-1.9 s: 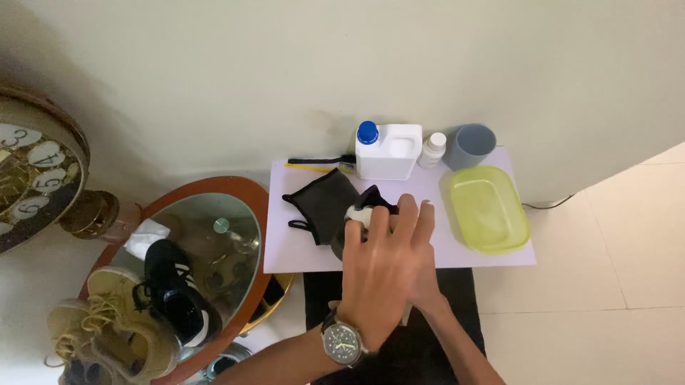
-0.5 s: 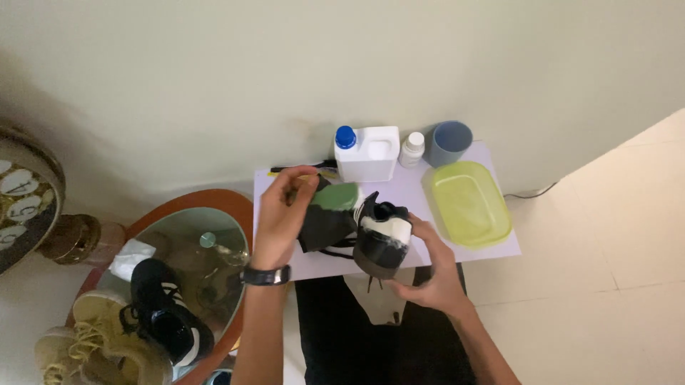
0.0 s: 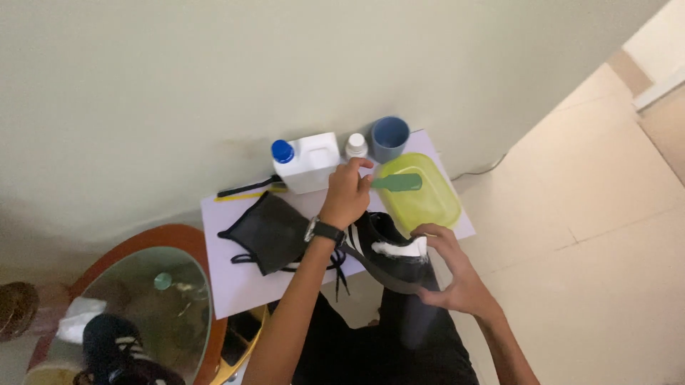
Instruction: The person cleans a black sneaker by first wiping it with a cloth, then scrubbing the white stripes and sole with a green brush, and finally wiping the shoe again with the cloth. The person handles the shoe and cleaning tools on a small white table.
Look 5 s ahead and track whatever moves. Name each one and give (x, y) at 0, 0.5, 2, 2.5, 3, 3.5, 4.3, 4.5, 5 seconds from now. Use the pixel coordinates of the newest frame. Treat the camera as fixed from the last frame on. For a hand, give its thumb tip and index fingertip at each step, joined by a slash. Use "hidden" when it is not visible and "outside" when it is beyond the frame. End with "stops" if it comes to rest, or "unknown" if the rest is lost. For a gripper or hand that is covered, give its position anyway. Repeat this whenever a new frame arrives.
black sneaker with white stripes: (385, 253) (393, 243) (297, 222) (297, 214) (295, 227) (292, 241) (297, 236) (301, 234) (326, 203)
green scrub brush: (393, 183) (399, 185) (389, 197) stops
dark gray cloth with yellow underside: (268, 232) (268, 232) (268, 232) (246, 231) (211, 232) (203, 238) (216, 212) (222, 213) (246, 212)
left hand: (368, 173)/(371, 165) (380, 185)/(382, 171) (307, 244)/(293, 229) (293, 234)/(291, 227) (184, 214)/(175, 198) (241, 249)/(246, 221) (250, 235)/(261, 213) (255, 232)/(266, 210) (294, 242)/(302, 229)
right hand: (413, 292)/(410, 241) (432, 284)/(426, 237) (303, 250)/(313, 199) (299, 243)/(313, 194) (299, 261)/(308, 209) (288, 278)/(296, 219) (281, 261)/(276, 217) (307, 236)/(287, 217) (313, 228)/(315, 236)

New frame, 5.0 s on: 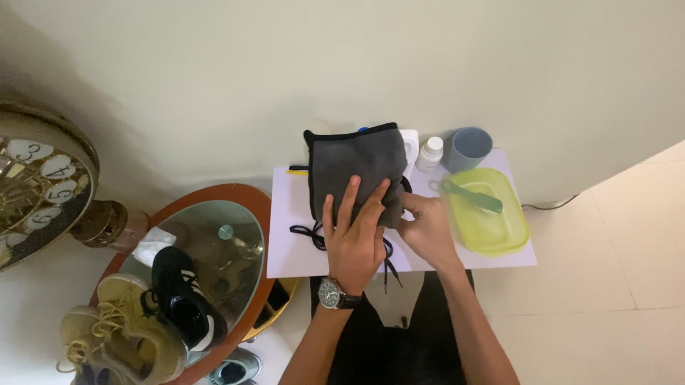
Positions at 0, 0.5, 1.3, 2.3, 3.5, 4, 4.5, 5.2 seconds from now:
black sneaker with white stripes: (405, 190) (395, 192) (374, 188) (389, 188) (401, 214) (420, 219) (456, 238) (452, 234)
dark gray cloth with yellow underside: (355, 173) (341, 188) (285, 223) (311, 215) (323, 214) stops
left hand: (376, 216)/(385, 206) (371, 230)/(376, 221) (234, 239)/(230, 223) (266, 207)/(258, 221) (361, 216)/(358, 186) (429, 255)/(398, 178) (468, 187)/(475, 180) (445, 187)/(444, 185)
right hand: (385, 211)/(387, 219) (370, 215)/(367, 214) (384, 212)/(387, 186) (401, 200)/(394, 195) (441, 192)/(418, 207) (420, 262)/(451, 202) (467, 280)/(496, 230) (472, 278)/(496, 230)

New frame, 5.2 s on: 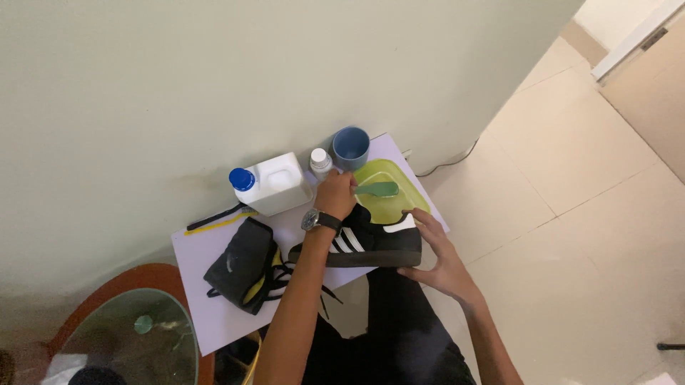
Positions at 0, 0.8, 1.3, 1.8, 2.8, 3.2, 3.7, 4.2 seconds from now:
black sneaker with white stripes: (366, 240) (362, 241) (363, 241) (361, 242) (362, 241) (341, 247) (311, 249) (316, 251)
green scrub brush: (374, 189) (358, 191) (361, 190) (361, 191) (363, 193) (329, 193) (300, 260) (284, 258)
left hand: (355, 187)/(353, 185) (327, 189)/(335, 190) (330, 185)/(338, 186) (329, 189)/(336, 190) (331, 189)/(338, 191) (287, 205)/(307, 206) (272, 252)/(283, 267) (260, 257)/(274, 275)
right hand: (397, 273)/(401, 221) (396, 276)/(400, 218) (394, 276)/(400, 221) (395, 276)/(397, 223) (395, 276)/(399, 223) (369, 284)/(372, 226) (329, 292)/(329, 230) (329, 292)/(330, 229)

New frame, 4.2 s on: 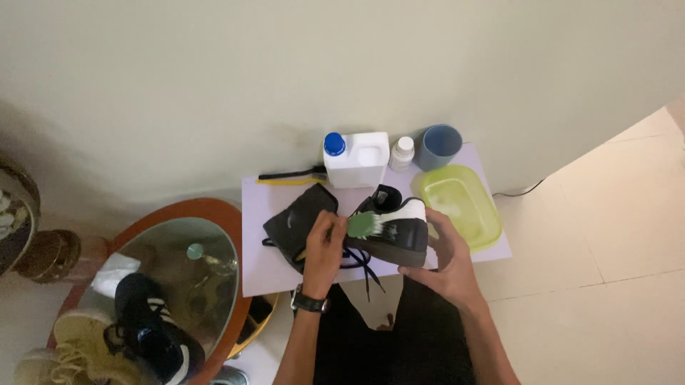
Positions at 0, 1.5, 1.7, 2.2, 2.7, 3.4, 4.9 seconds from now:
black sneaker with white stripes: (393, 228) (368, 220) (364, 219) (364, 219) (362, 226) (374, 218) (374, 226)
green scrub brush: (361, 225) (335, 230) (377, 251) (332, 225) (322, 219) (378, 240) (340, 229)
left hand: (339, 217)/(346, 238) (321, 214)/(301, 200) (370, 242)/(353, 221) (317, 213)/(307, 200) (309, 207)/(298, 197) (364, 223)/(349, 206) (322, 220)/(319, 212)
right hand: (394, 270)/(414, 211) (370, 267)/(389, 209) (364, 271)/(379, 212) (359, 272)/(378, 210) (360, 274)/(378, 215) (372, 270)/(389, 214) (373, 272)/(391, 212)

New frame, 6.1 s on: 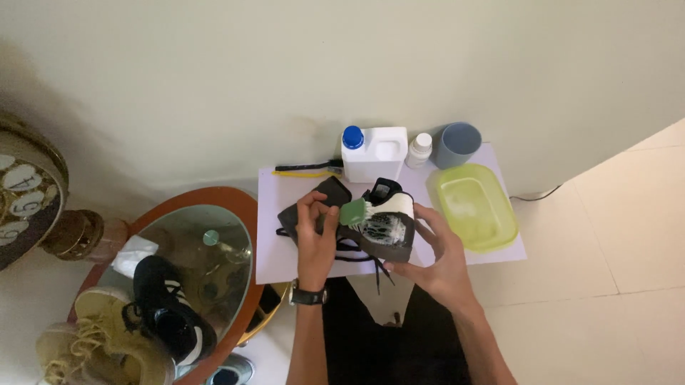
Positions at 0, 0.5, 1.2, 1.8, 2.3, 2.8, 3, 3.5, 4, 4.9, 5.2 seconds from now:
black sneaker with white stripes: (384, 222) (382, 223) (387, 221) (384, 213) (388, 220) (382, 214) (378, 214) (363, 224) (368, 226) (365, 224) (368, 220)
green scrub brush: (349, 213) (354, 217) (357, 226) (389, 239) (358, 229) (351, 232) (387, 238) (352, 227) (353, 226) (369, 232) (388, 237)
left hand: (331, 207)/(326, 199) (340, 206)/(325, 194) (340, 216)/(328, 204) (375, 222)/(356, 201) (341, 215)/(333, 202) (339, 219)/(316, 202) (382, 226)/(362, 208) (345, 215)/(329, 192) (345, 219)/(327, 189) (362, 222)/(348, 191) (381, 228)/(372, 194)
right hand: (382, 267)/(404, 205) (381, 268)/(402, 207) (385, 266)/(405, 206) (385, 268)/(405, 209) (386, 266)/(404, 206) (384, 267)/(400, 207) (373, 264)/(391, 206) (361, 267)/(380, 211) (364, 271)/(381, 216) (362, 277)/(379, 220) (361, 279)/(378, 216)

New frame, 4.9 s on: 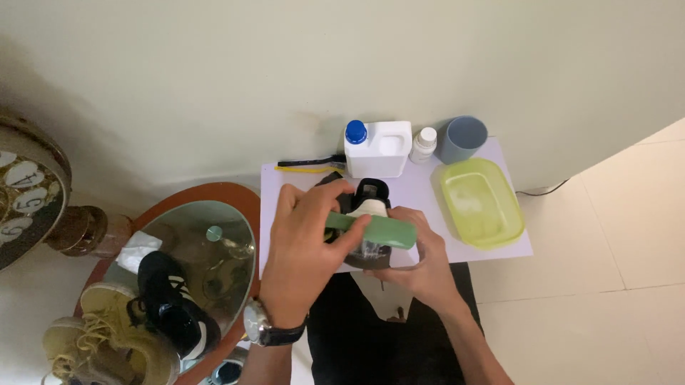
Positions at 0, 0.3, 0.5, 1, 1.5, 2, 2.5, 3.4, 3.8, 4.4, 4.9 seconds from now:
green scrub brush: (374, 229) (393, 234) (360, 225) (364, 223) (347, 223) (335, 212) (361, 226) (365, 234) (374, 239) (366, 231) (326, 212)
left hand: (366, 218)/(352, 187) (386, 225)/(377, 190) (350, 217)/(331, 184) (355, 215)/(332, 188) (341, 213)/(311, 181) (330, 202)/(290, 172) (356, 211)/(339, 186) (360, 222)/(344, 204) (372, 229)/(358, 209) (362, 218)/(341, 190) (322, 196)/(288, 161)
right hand: (366, 274)/(383, 217) (365, 276)/(382, 213) (365, 273)/(382, 215) (370, 272)/(385, 214) (357, 257)/(371, 206) (360, 251)/(376, 205) (355, 249)/(376, 206) (359, 249)/(373, 208) (360, 250)/(375, 210) (360, 254)/(375, 212) (354, 259)/(368, 215)

